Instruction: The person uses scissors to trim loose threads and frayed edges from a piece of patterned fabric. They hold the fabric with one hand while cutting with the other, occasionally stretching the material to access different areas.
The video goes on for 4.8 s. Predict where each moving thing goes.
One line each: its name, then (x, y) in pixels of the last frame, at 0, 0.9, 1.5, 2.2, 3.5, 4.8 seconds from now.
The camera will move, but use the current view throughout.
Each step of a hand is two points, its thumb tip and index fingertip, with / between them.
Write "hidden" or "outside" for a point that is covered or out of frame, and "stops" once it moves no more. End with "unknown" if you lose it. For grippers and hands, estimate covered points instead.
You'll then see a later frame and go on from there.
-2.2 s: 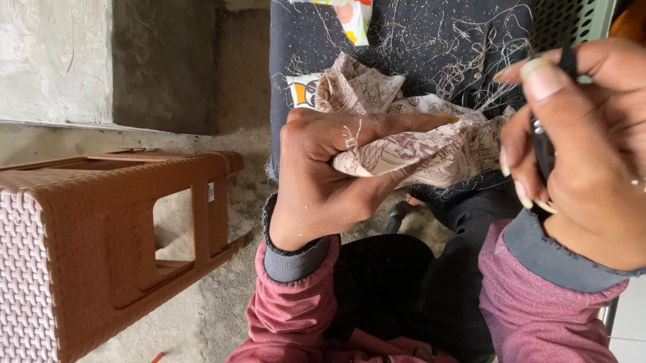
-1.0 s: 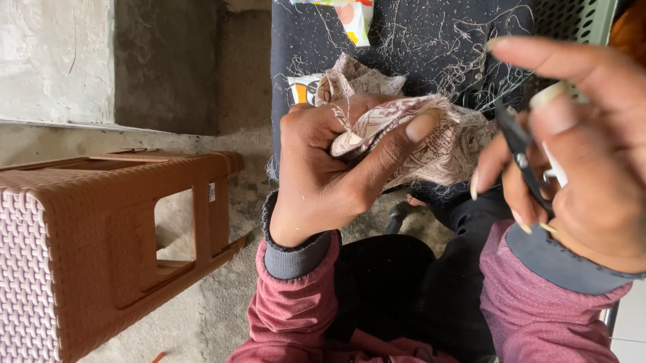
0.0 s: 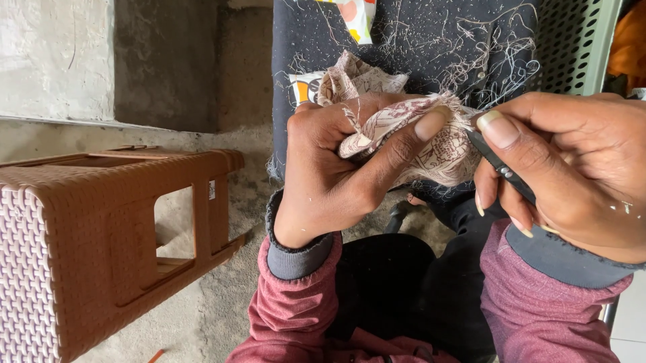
beige and maroon patterned fabric: (404, 121) (408, 126) (417, 141) (416, 121) (419, 124) (407, 131)
black thread snip scissors: (505, 169) (532, 121) (586, 117) (598, 106) (560, 130) (523, 157)
left hand: (435, 125)/(436, 113) (449, 137)/(433, 158) (469, 167)/(470, 147) (448, 129)/(439, 135) (409, 99)/(415, 97) (412, 136)/(412, 92)
right hand: (484, 119)/(467, 154) (476, 116)/(465, 117) (525, 100)/(514, 152) (553, 83)/(537, 105) (439, 169)/(479, 83) (543, 114)/(499, 76)

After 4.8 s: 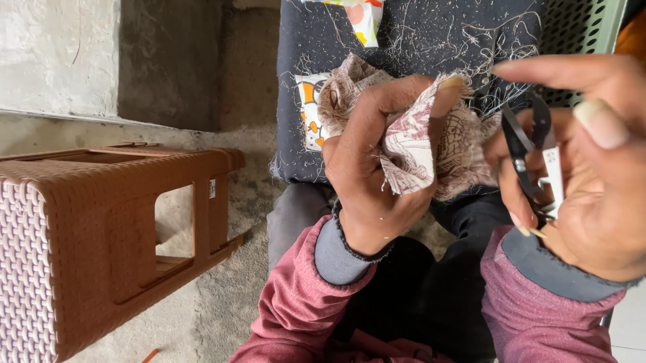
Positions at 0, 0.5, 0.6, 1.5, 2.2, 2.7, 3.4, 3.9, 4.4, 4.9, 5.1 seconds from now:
beige and maroon patterned fabric: (419, 131) (432, 136) (435, 136) (438, 151) (428, 131) (430, 113) (409, 87) (393, 83) (394, 95) (402, 101) (404, 96)
black thread snip scissors: (532, 159) (555, 189) (528, 200) (497, 187) (577, 125) (513, 93) (501, 34) (442, 80) (467, 100) (459, 108) (481, 102)
left hand: (424, 136)/(426, 93) (412, 125)/(434, 87) (420, 127)/(437, 91) (451, 145)/(448, 108) (443, 121)/(411, 96) (417, 71)/(417, 67) (393, 28)/(395, 31) (362, 28)/(367, 33) (345, 16)/(359, 32) (377, 23)/(386, 31) (371, 28)/(387, 26)
right hand: (555, 117)/(509, 79) (576, 135)/(547, 85) (539, 148)/(512, 84) (498, 122)/(465, 146) (608, 56)/(532, 63) (452, 71)/(463, 113) (474, 8)/(467, 35) (393, 97)/(409, 62) (412, 117)/(436, 109) (405, 138)/(423, 95) (423, 100)/(442, 112)

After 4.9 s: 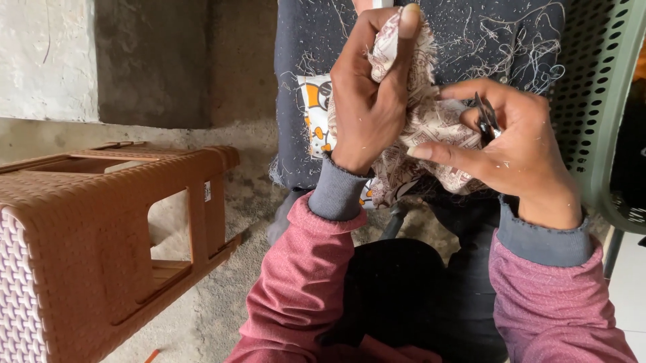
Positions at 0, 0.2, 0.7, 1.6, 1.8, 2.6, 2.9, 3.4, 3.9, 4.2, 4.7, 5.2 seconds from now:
beige and maroon patterned fabric: (426, 113) (427, 107) (433, 104) (431, 104) (434, 105) (426, 97) (423, 97) (419, 97) (412, 98) stops
black thread snip scissors: (487, 119) (513, 114) (528, 99) (525, 104) (534, 100) (524, 118) (485, 146) (494, 142) (495, 143) (496, 144) (487, 146) (490, 151)
left hand: (405, 29)/(414, 36) (395, 32)/(413, 30) (424, 73)/(443, 63) (468, 140)/(458, 79) (473, 142)/(459, 74) (474, 127)/(446, 77) (467, 121)/(443, 53) (451, 116)/(428, 49) (452, 102)/(434, 93) (452, 101)/(431, 83) (456, 107)/(436, 80) (454, 107)/(426, 89)
right hand: (424, 150)/(445, 103) (447, 110)/(467, 123) (466, 79)/(485, 72) (462, 91)/(467, 99) (477, 85)/(476, 93) (516, 112)/(504, 124) (471, 116)/(456, 87) (475, 114)/(468, 124) (478, 116)/(477, 141) (474, 115)/(478, 96) (467, 118)/(467, 94) (467, 116)/(465, 93)

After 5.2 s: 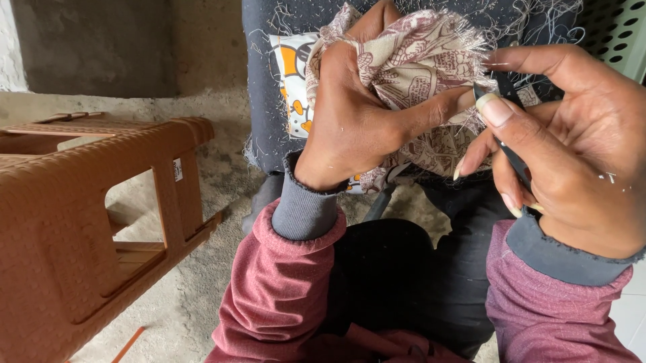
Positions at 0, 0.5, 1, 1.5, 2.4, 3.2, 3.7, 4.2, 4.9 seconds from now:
beige and maroon patterned fabric: (416, 76) (419, 76) (419, 72) (418, 76) (421, 73) (415, 75) (415, 79) (428, 85) (425, 87)
black thread snip scissors: (508, 141) (510, 132) (524, 109) (536, 79) (605, 54) (585, 56) (530, 75) (545, 58) (559, 75)
left hand: (473, 87)/(436, 60) (476, 89)/(435, 67) (474, 81)/(434, 54) (476, 97)/(449, 44) (477, 96)/(451, 24) (458, 73)/(439, 56) (468, 101)/(439, 3) (479, 121)/(461, 17) (416, 44)/(438, 46)
right hand: (483, 97)/(480, 65) (493, 83)/(492, 55) (521, 57)/(516, 44) (476, 65)/(473, 72) (602, 13)/(560, 70) (529, 31)/(504, 61) (462, 61)/(462, 74) (499, 41)/(488, 78) (465, 75)/(489, 64)

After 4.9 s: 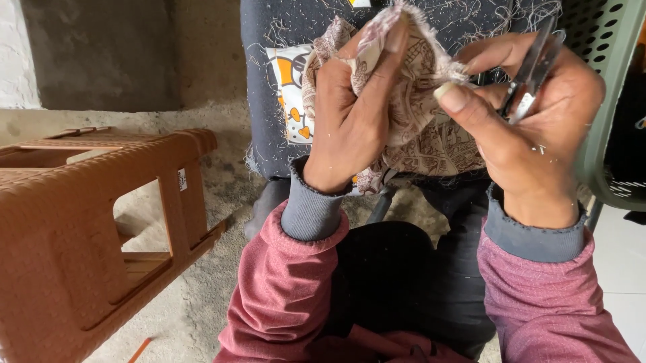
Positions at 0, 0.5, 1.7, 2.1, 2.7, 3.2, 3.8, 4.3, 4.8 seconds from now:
beige and maroon patterned fabric: (409, 91) (405, 87) (418, 91) (412, 93) (420, 92) (418, 92) (410, 93) (408, 93) (412, 107)
black thread snip scissors: (531, 76) (541, 73) (532, 85) (561, 83) (572, 76) (572, 68) (502, 106) (515, 110) (525, 97)
left hand: (397, 52)/(418, 53) (380, 35)/(397, 33) (415, 50)/(429, 70) (468, 117)/(461, 72) (441, 62)/(447, 75) (457, 85)/(464, 78) (436, 73)/(444, 55) (426, 59)/(428, 67) (391, 54)/(368, 7)
right hand: (445, 78)/(467, 67) (453, 70)/(482, 61) (475, 73)/(477, 83) (502, 56)/(505, 81) (519, 48)/(515, 79) (538, 51)/(506, 56) (439, 107)/(470, 81) (449, 91)/(464, 99) (459, 83)/(467, 86)

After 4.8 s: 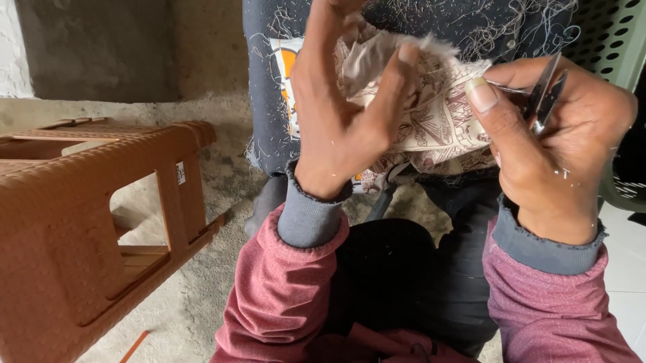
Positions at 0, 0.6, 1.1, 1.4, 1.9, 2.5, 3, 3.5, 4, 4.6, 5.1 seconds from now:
beige and maroon patterned fabric: (424, 106) (461, 118) outside hidden hidden hidden hidden hidden hidden outside outside
black thread snip scissors: (543, 98) (590, 80) hidden hidden hidden hidden hidden outside outside hidden hidden
left hand: (405, 49)/outside (454, 83)/(444, 119) unknown
right hand: (474, 82)/(481, 85) (500, 83)/(504, 93) unknown

